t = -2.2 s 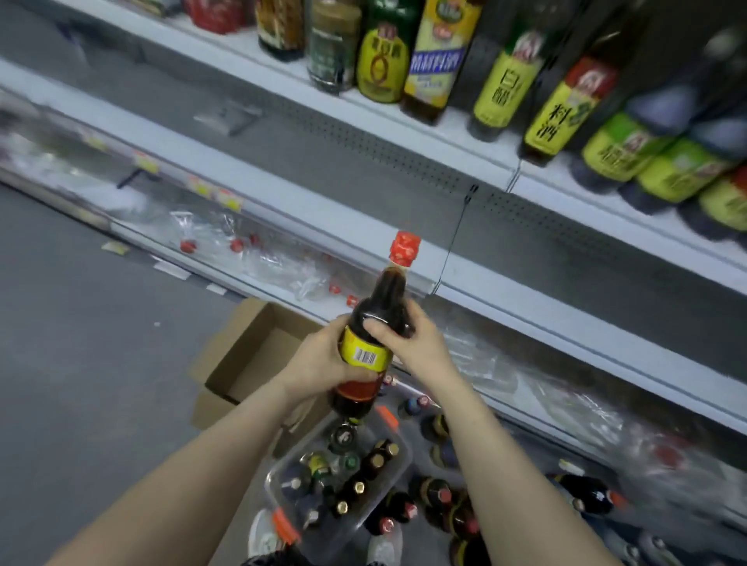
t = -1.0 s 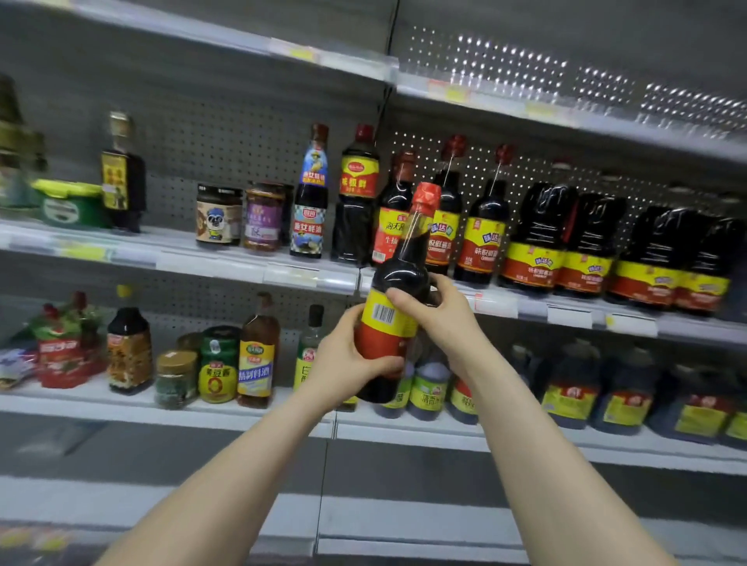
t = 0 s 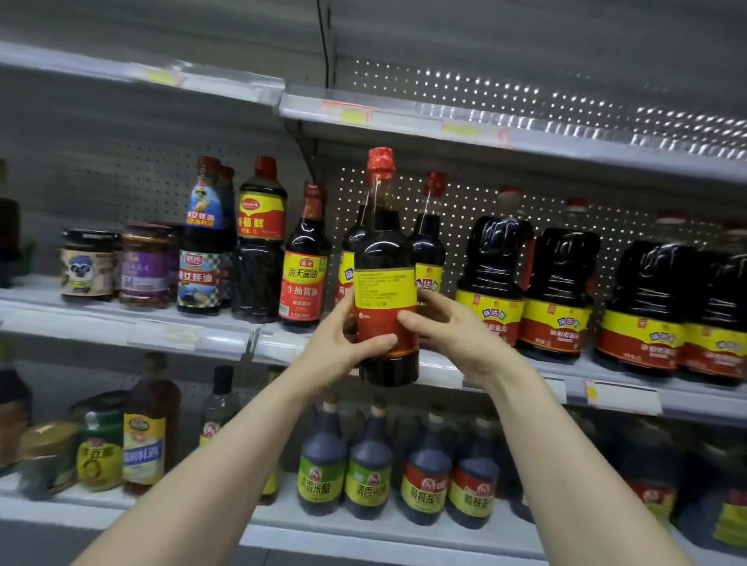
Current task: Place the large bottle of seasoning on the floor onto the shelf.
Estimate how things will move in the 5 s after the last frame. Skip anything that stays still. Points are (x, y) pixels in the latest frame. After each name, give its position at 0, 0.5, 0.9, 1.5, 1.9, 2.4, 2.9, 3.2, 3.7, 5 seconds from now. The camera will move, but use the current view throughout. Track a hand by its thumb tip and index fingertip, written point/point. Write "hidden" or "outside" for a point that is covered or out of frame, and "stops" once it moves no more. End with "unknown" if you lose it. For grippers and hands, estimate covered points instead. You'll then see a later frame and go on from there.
large red-capped soy sauce bottle: (385, 280) (415, 275) (431, 272) (444, 263) (443, 263) (434, 260) (431, 265) (432, 266) (405, 287) hidden
left hand: (400, 340)/(379, 284) (437, 352)/(410, 281) (430, 349)/(419, 282) (445, 336)/(411, 274) (446, 332)/(420, 280) (438, 328)/(416, 283) (420, 329)/(397, 283) (413, 332)/(406, 289) (261, 444)/(263, 395) outside
right hand: (398, 316)/(397, 293) (393, 319)/(433, 293) (416, 329)/(425, 300) (409, 301)/(452, 288) (410, 301)/(453, 289) (406, 294)/(444, 285) (404, 303)/(441, 298) (414, 312)/(445, 286) (290, 439)/(304, 400) outside

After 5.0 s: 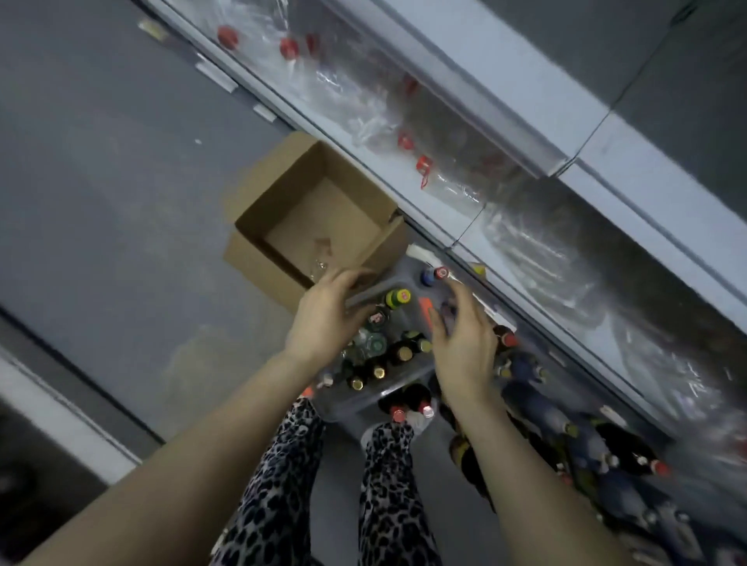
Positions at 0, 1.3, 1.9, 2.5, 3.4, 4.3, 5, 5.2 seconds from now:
yellow-capped oyster sauce bottle: (385, 305) (394, 299) (411, 294) (419, 219) hidden hidden hidden hidden
left hand: (375, 307)/(373, 274) (362, 336)/(363, 316) (380, 324)/(381, 297) (414, 285)/(404, 219) unknown
right hand: (432, 308)/(445, 282) (390, 300)/(399, 293) (412, 292)/(418, 283) (423, 156)/(438, 159) unknown

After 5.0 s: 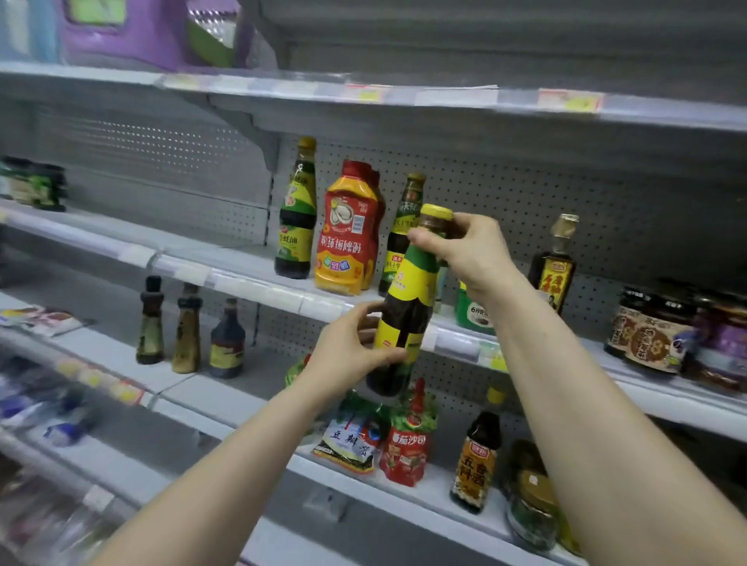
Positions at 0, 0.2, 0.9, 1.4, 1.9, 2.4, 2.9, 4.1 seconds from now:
yellow-capped oyster sauce bottle: (410, 301) (397, 269) (399, 227) (396, 235) (400, 237) (397, 235) (395, 234) hidden
left hand: (406, 356)/(390, 305) (391, 325)/(384, 280) (400, 267)/(385, 231) (402, 277)/(380, 236) (397, 287)/(383, 249) (398, 286)/(383, 249) (390, 282)/(377, 240) outside
right hand: (404, 231)/(420, 230) (403, 207)/(413, 199) (401, 174)/(433, 148) (394, 182)/(409, 163) (402, 186)/(417, 164) (401, 185)/(415, 161) (399, 196)/(428, 157) outside

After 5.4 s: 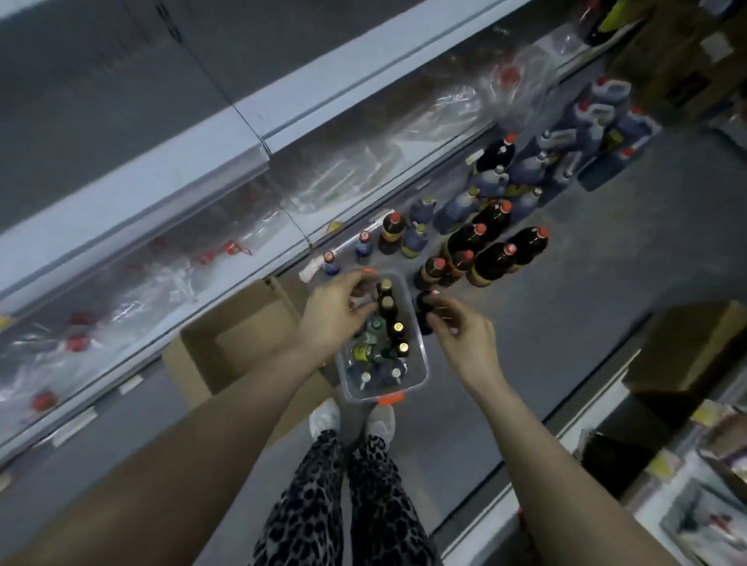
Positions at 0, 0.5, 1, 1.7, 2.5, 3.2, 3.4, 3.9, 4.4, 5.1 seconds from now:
clear white vinegar bottle with green-yellow label: (365, 352) (365, 352) (377, 353) (371, 350) (366, 302) (294, 192) (186, 63) outside outside outside
left hand: (373, 306)/(375, 280) (363, 349)/(366, 334) (360, 354)/(368, 340) (362, 353)/(366, 335) (368, 315)/(369, 284) (314, 196)/(295, 145) (212, 33)/outside unknown
right hand: (433, 316)/(425, 302) (412, 358)/(406, 348) (388, 361)/(392, 353) (364, 346)/(372, 337) (367, 263)/(376, 257) (251, 69)/(250, 24) outside outside outside outside

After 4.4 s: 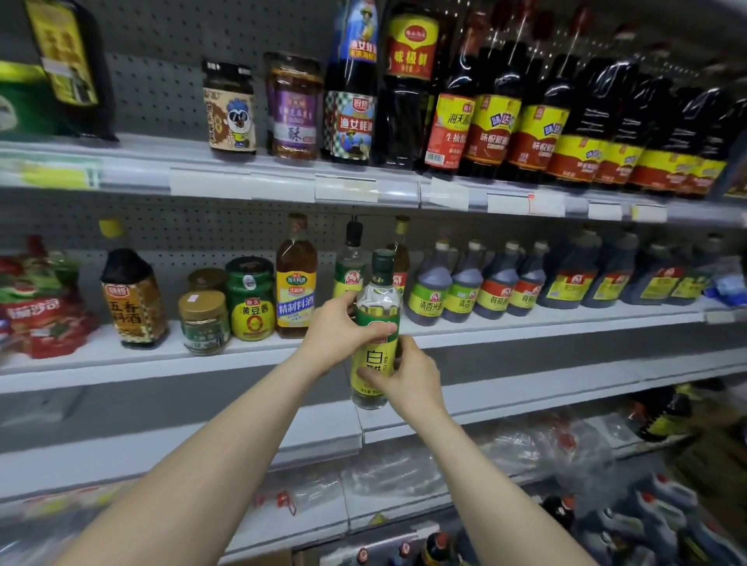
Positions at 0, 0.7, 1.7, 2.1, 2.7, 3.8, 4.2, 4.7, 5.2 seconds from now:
clear white vinegar bottle with green-yellow label: (376, 333) (366, 294) (351, 292) (350, 289) (348, 285) (342, 281) stops
left hand: (396, 326)/(378, 301) (380, 298)/(375, 263) (357, 305)/(348, 287) (355, 301)/(345, 287) (352, 303)/(343, 294) (364, 323)/(356, 305) (385, 380)/(371, 357) (369, 532)/(350, 504) outside
right hand: (358, 369)/(385, 349) (356, 325)/(375, 305) (348, 318)/(360, 302) (346, 313)/(358, 300) (349, 311)/(359, 298) (375, 334)/(373, 306) (393, 381)/(383, 354) (389, 522)/(373, 494) outside

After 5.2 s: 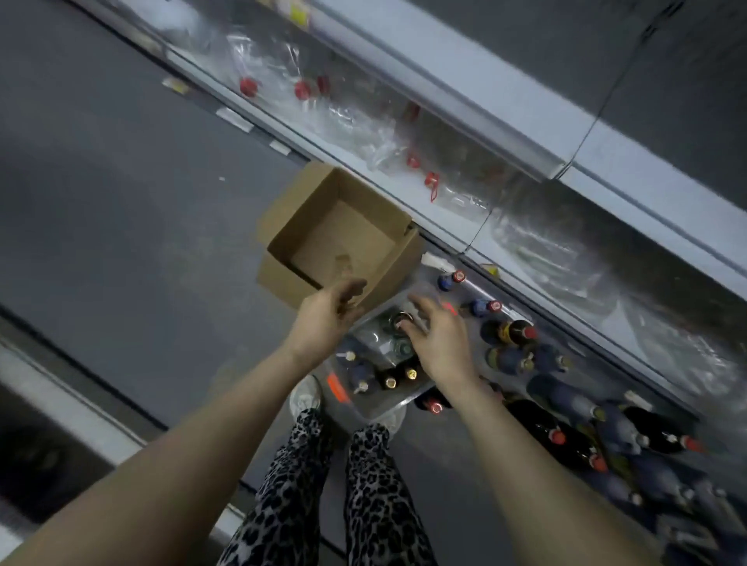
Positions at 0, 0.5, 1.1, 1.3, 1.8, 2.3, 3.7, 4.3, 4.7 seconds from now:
green jar with dark label: (399, 321) (399, 321) (394, 322) (393, 323) (399, 322) (422, 285) hidden hidden hidden
left hand: (361, 309)/(364, 282) (366, 350)/(369, 333) (384, 341)/(382, 317) (385, 340)/(384, 317) (381, 319)/(382, 318) (422, 316)/(420, 278) unknown
right hand: (404, 323)/(408, 298) (392, 345)/(395, 331) (388, 334)/(404, 311) (387, 334)/(402, 311) (393, 333)/(407, 304) (416, 277)/(431, 260) unknown

